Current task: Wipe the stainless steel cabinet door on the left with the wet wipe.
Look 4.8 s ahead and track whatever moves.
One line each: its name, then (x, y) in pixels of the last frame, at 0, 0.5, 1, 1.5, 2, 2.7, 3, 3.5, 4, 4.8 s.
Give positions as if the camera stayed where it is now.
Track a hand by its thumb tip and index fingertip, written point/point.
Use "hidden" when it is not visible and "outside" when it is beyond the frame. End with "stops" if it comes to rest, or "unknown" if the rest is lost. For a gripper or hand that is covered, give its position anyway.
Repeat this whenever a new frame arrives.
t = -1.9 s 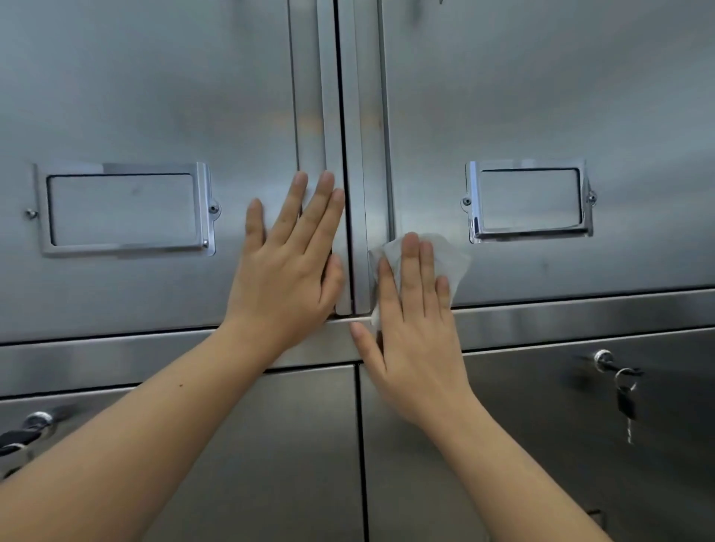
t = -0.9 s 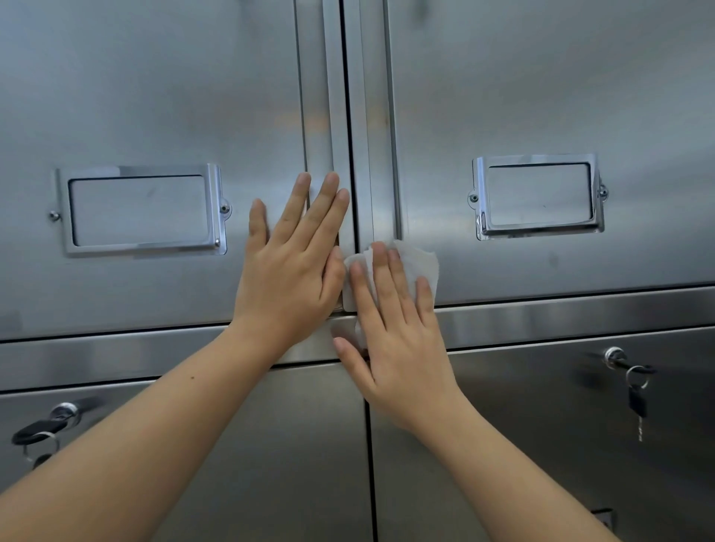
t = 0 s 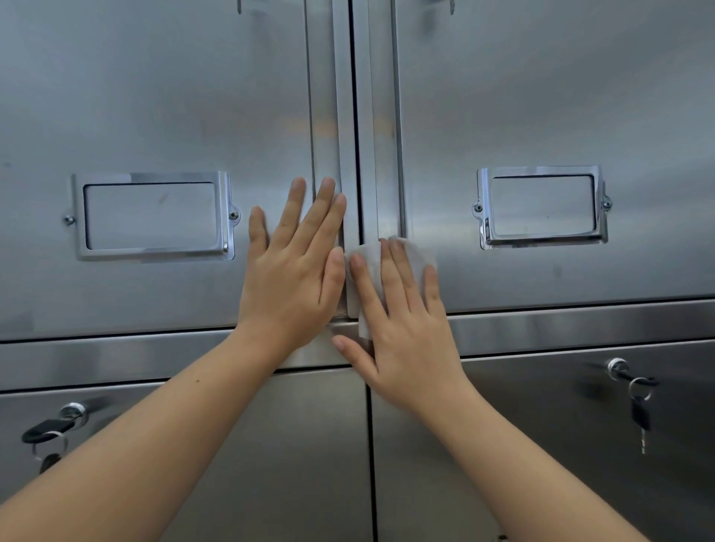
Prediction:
white wet wipe: (393, 274) (392, 286) (390, 297) (388, 266) (378, 136) (376, 26) outside outside (374, 21) (375, 111)
left hand: (336, 241)/(335, 193) (337, 242)/(336, 191) (334, 242)/(335, 191) (334, 256)/(336, 202) (315, 163)/(306, 102) (315, 164)/(301, 109) (315, 168)/(302, 116) (314, 169)/(300, 116) (314, 169)/(301, 115) (308, 178)/(298, 129)
right hand: (336, 320)/(364, 251) (336, 327)/(369, 260) (336, 345)/(363, 277) (338, 310)/(363, 244) (326, 178)/(352, 98) (321, 61)/outside (319, 31)/outside (319, 36)/outside (320, 63)/outside (325, 153)/(351, 68)

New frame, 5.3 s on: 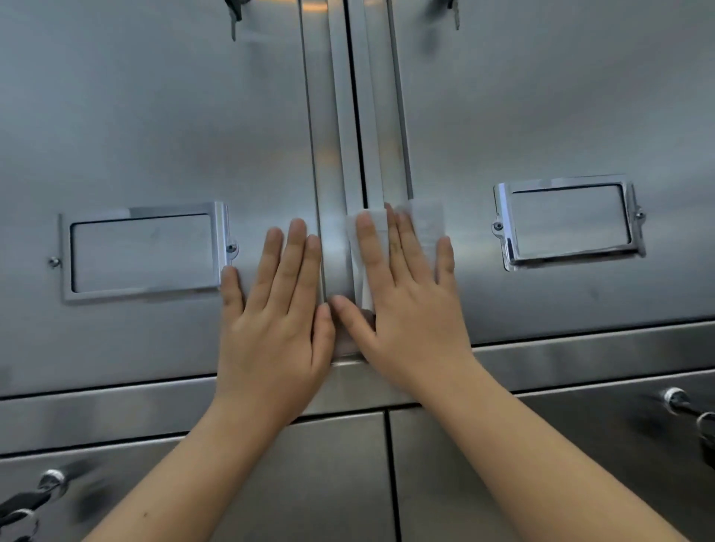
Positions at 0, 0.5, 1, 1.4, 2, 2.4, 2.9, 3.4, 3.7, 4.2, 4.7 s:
white wet wipe: (395, 244) (405, 319) (403, 378) (375, 279) (371, 238) (359, 143) (351, 65) (344, 2) (348, 41) (350, 38) (360, 196)
left hand: (319, 298)/(304, 235) (315, 323)/(303, 255) (316, 323)/(305, 257) (311, 323)/(304, 258) (305, 299)/(295, 234) (305, 211)/(296, 157) (308, 215)/(297, 158) (310, 216)/(296, 158) (310, 218)/(297, 162) stops
right hand: (335, 291)/(370, 206) (343, 367)/(380, 289) (351, 427)/(388, 351) (334, 329)/(352, 255) (330, 290)/(346, 211) (326, 203)/(339, 109) (314, 123)/(331, 29) (314, 40)/outside (311, 89)/(327, 10) (302, 81)/(324, 5) (324, 244)/(343, 165)

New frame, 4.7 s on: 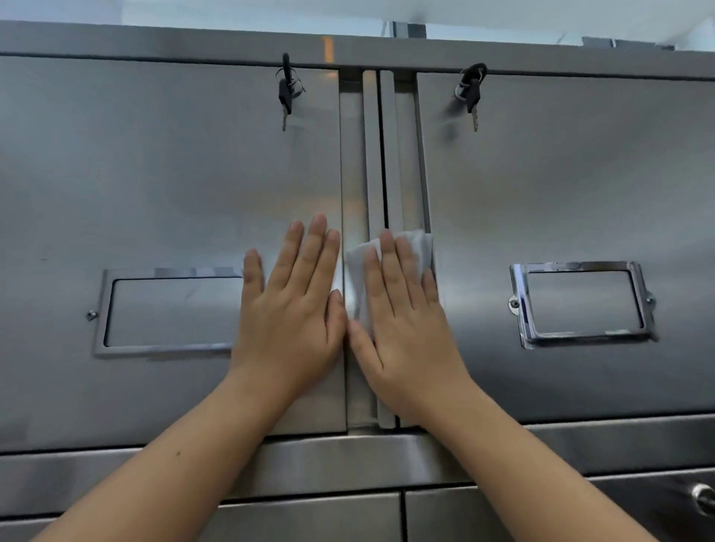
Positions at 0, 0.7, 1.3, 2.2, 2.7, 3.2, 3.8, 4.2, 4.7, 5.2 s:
white wet wipe: (388, 272) (397, 401) (373, 387) (366, 372) (363, 362) (355, 351) (342, 326) (346, 240) (345, 190) (345, 124)
left hand: (332, 286)/(323, 233) (318, 341)/(320, 278) (307, 335)/(308, 276) (309, 339)/(308, 279) (307, 337)/(310, 278) (290, 345)/(301, 288) (281, 325)/(288, 271) (282, 275)/(289, 226) (280, 274)/(278, 224) (278, 276)/(277, 224)
right hand: (351, 315)/(372, 242) (353, 457)/(382, 373) (316, 449)/(347, 361) (301, 448)/(338, 356) (290, 434)/(331, 341) (295, 413)/(330, 326) (281, 392)/(323, 295) (288, 310)/(314, 219) (297, 245)/(315, 165) (294, 165)/(319, 102)

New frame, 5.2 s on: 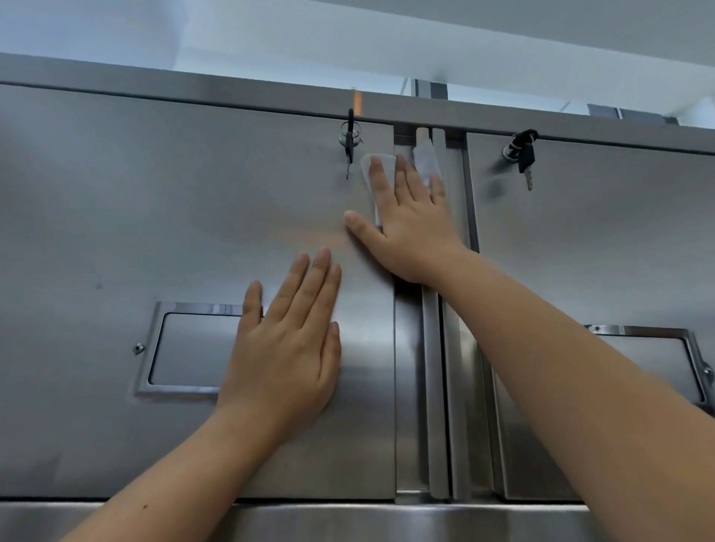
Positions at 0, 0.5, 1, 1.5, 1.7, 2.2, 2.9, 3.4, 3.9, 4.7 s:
white wet wipe: (400, 175) (400, 180) (401, 189) (402, 316) (403, 364) (407, 446) outside outside outside hidden
left hand: (331, 320)/(330, 266) (329, 319)/(329, 265) (330, 320)/(329, 266) (313, 374)/(309, 313) (313, 418)/(304, 348) (316, 501)/(304, 417) outside/(308, 496) outside outside unknown
right hand: (348, 210)/(375, 153) (348, 219)/(376, 157) (347, 229)/(374, 168) (340, 370)/(373, 291) (338, 430)/(373, 338) (337, 517)/(372, 414) outside/(393, 528) outside outside unknown

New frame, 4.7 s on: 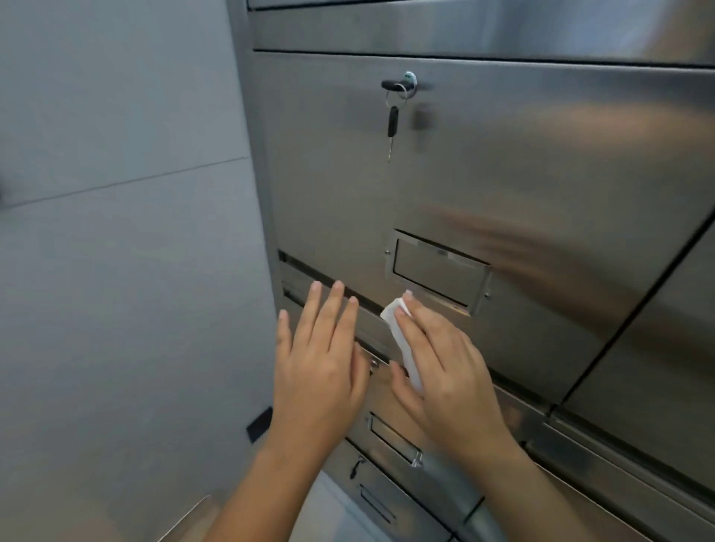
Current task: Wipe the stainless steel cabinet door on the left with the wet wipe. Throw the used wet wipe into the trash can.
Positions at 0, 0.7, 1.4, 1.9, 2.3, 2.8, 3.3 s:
white wet wipe: (401, 330) (270, 475) outside (90, 541) (137, 462) (166, 502) (165, 526)
left hand: (354, 341)/(350, 304) outside/(164, 522) outside outside outside/(59, 525) outside/(80, 518) outside
right hand: (397, 352)/(402, 303) (271, 512)/(264, 443) outside outside/(74, 519) (146, 492)/(130, 452) (171, 524)/(161, 489) outside/(157, 522)

